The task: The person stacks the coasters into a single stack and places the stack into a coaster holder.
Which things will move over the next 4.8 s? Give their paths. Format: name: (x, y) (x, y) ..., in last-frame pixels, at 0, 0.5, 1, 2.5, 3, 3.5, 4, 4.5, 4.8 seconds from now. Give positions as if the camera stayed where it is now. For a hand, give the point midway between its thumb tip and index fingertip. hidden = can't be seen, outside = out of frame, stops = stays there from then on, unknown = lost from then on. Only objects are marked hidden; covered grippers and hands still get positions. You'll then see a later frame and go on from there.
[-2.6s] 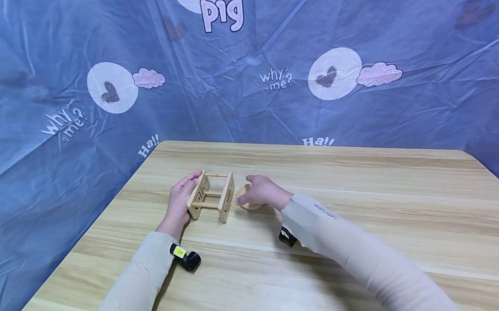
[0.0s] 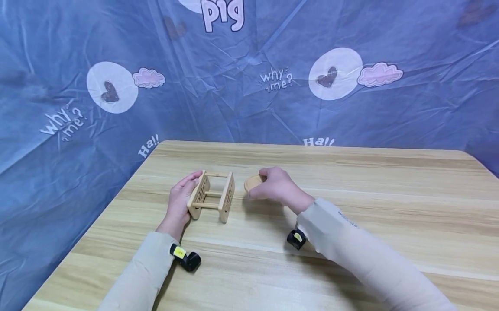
round wooden coaster: (257, 184) (268, 184) (279, 191) (317, 221) (317, 224) (322, 225) stops
left hand: (202, 176) (202, 176) (202, 176) (202, 176) (201, 176) (185, 161) (290, 201) (330, 221) (332, 225)
right hand: (259, 187) (271, 183) (281, 191) (318, 221) (318, 224) (331, 225) (346, 226) (329, 232) (324, 234)

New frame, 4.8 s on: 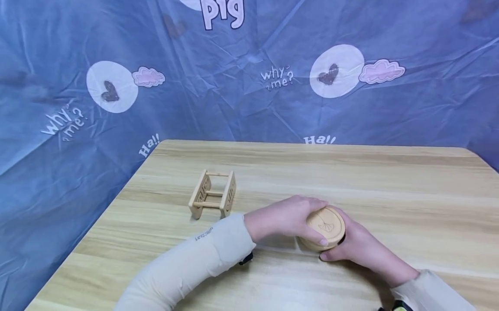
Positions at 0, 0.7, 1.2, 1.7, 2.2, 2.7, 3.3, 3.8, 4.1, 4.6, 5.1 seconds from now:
round wooden coaster: (324, 225) (323, 223) (318, 223) (306, 219) (300, 216) (295, 215) (289, 211) (270, 201) (257, 194) (225, 188) (200, 183)
stack of round wooden coasters: (321, 232) (320, 230) (315, 229) (311, 224) (309, 221) (306, 222) (305, 214) (288, 203) (273, 196) (240, 188) (214, 184)
left hand: (334, 224) (330, 226) (324, 225) (313, 223) (307, 222) (303, 221) (296, 214) (277, 202) (261, 195) (230, 186) (207, 182)
right hand: (325, 233) (325, 233) (322, 233) (320, 229) (319, 225) (315, 229) (316, 220) (299, 204) (282, 199) (248, 193) (223, 190)

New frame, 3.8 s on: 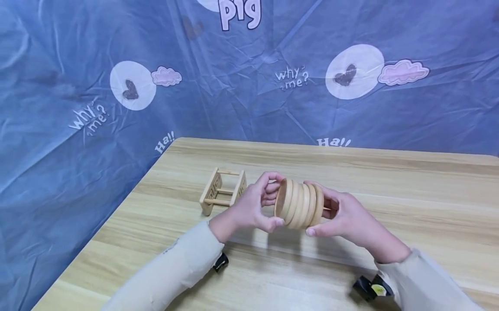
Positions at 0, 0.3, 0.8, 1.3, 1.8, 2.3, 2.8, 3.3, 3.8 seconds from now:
round wooden coaster: (281, 201) (268, 194) (237, 186) (213, 180) (204, 178) (207, 177) (208, 179) (210, 181) (213, 184)
stack of round wooden coasters: (299, 204) (284, 197) (252, 187) (227, 182) (217, 180) (218, 178) (220, 181) (222, 182) (224, 185)
left hand: (288, 203) (272, 195) (241, 185) (219, 180) (210, 178) (211, 179) (212, 181) (215, 182) (220, 181)
right hand: (311, 206) (294, 200) (259, 192) (235, 188) (227, 181) (230, 180) (228, 185) (232, 183) (235, 183)

